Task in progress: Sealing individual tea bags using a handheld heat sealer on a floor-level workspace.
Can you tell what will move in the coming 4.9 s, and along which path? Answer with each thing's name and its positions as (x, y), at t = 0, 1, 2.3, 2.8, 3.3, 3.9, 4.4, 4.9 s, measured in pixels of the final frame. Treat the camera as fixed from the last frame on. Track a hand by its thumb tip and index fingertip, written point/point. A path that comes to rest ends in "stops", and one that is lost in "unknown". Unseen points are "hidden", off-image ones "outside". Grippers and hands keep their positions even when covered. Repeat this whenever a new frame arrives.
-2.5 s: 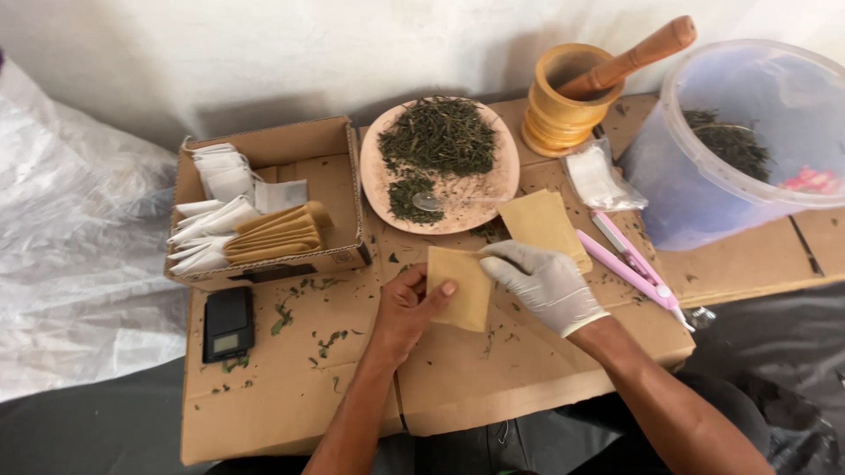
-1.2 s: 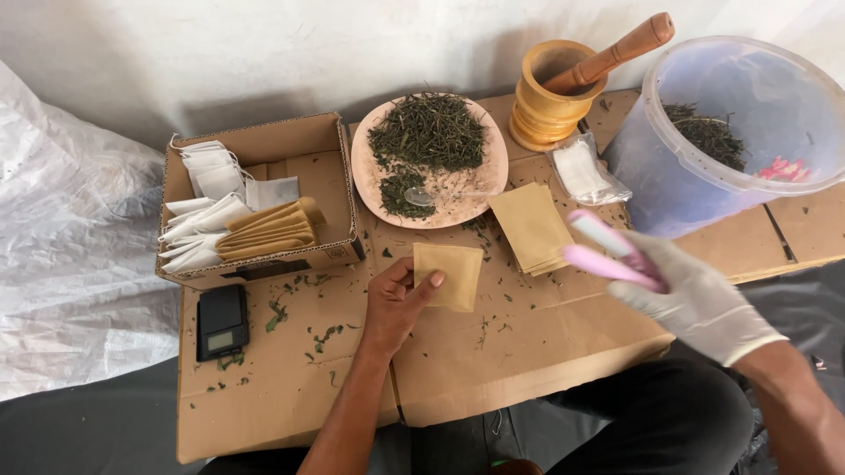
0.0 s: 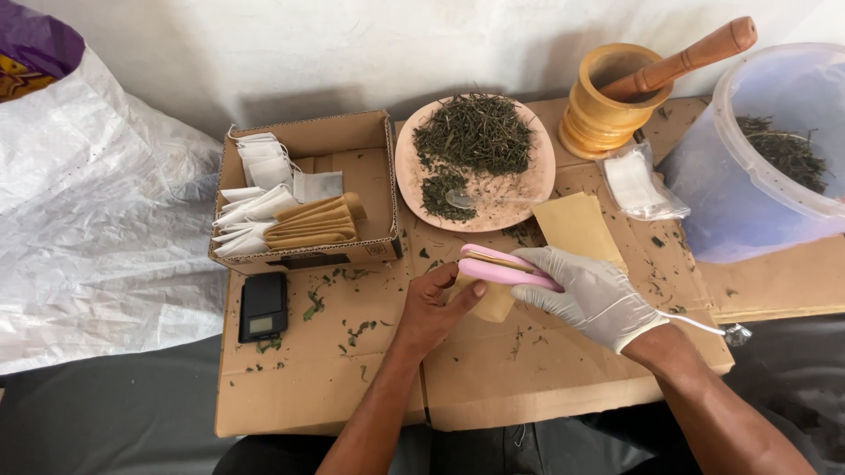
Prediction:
brown paper tea pouch: (491, 298) (481, 313) (477, 294) (483, 290) stops
pink handheld heat sealer: (526, 272) (514, 286) (514, 272) (521, 263) stops
left hand: (488, 287)/(487, 277) (474, 292)/(474, 267) (469, 285)/(473, 270) (468, 279)/(479, 271) (474, 284)/(480, 278) stops
right hand: (516, 295)/(513, 259) (509, 307)/(505, 274) (507, 290)/(509, 257) (514, 280)/(518, 247) stops

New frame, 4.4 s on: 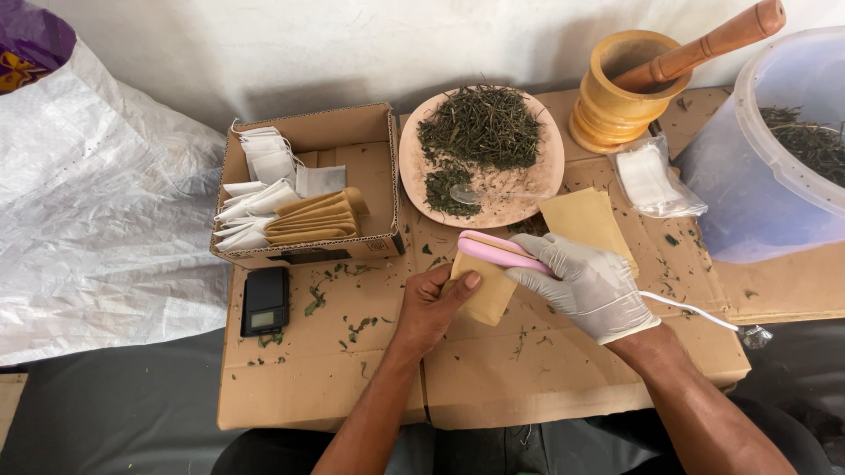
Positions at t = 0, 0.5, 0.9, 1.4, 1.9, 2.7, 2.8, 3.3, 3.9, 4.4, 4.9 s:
brown paper tea pouch: (485, 288) (484, 288) (484, 288) (484, 288) (484, 288) (485, 277) (487, 273) (467, 259) (430, 245) (346, 216) (360, 152)
pink handheld heat sealer: (520, 259) (517, 257) (517, 257) (516, 258) (516, 259) (528, 263) (551, 249) (689, 243) (669, 269) (671, 289) (671, 289)
left hand: (474, 277)/(480, 278) (474, 277)/(481, 278) (474, 278)/(480, 277) (474, 277)/(481, 276) (478, 279)/(480, 270) (461, 267)/(476, 267) (462, 270)/(471, 254) (446, 258)/(457, 253) (406, 249)/(421, 254) (329, 220)/(299, 180) (344, 160)/(350, 122)
right hand: (519, 275)/(517, 243) (518, 275)/(518, 243) (518, 274)/(518, 242) (518, 275)/(517, 243) (519, 275)/(518, 243) (522, 282)/(522, 233) (556, 273)/(550, 212) (669, 260)/(691, 218) (660, 280)/(679, 259) (674, 269)/(711, 222) (611, 277)/(613, 243)

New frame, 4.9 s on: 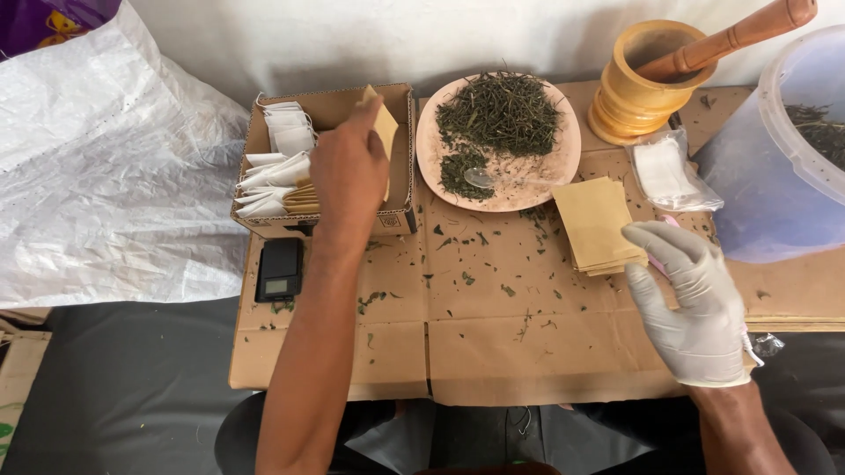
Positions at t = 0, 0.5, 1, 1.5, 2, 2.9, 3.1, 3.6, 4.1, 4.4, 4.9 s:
left hand: (366, 140)/(375, 102) (405, 154)/(399, 141) (426, 164)/(403, 125) (418, 153)/(388, 117) (391, 105)/(387, 89) (418, 140)/(394, 104) (386, 124)/(384, 126) (347, 139)/(349, 141) (327, 167)/(334, 164) (324, 166)/(328, 163) (312, 159)/(327, 158)
right hand: (629, 269)/(633, 234) (610, 278)/(609, 244) (606, 278)/(604, 246) (597, 278)/(594, 247) (590, 278)/(587, 253) (589, 280)/(584, 253) (591, 281)/(587, 254) (589, 279)/(586, 251) (587, 279)/(579, 250) stops

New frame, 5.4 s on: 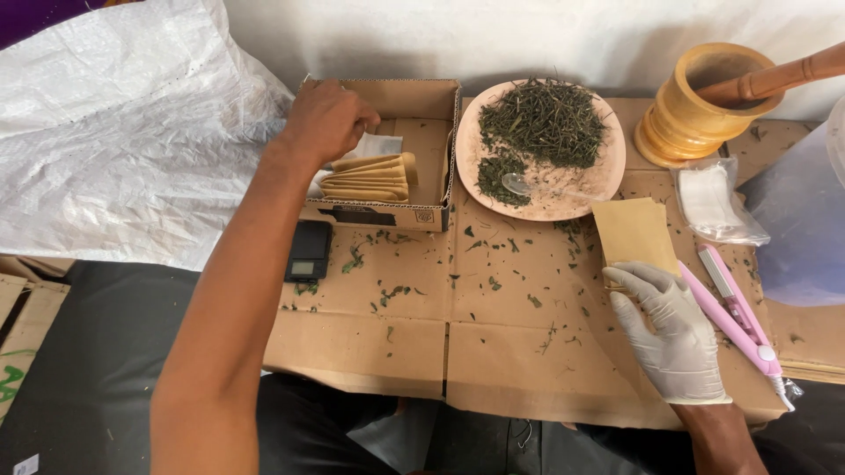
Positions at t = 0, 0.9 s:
left hand: (360, 121)/(373, 124) (348, 124)/(343, 122)

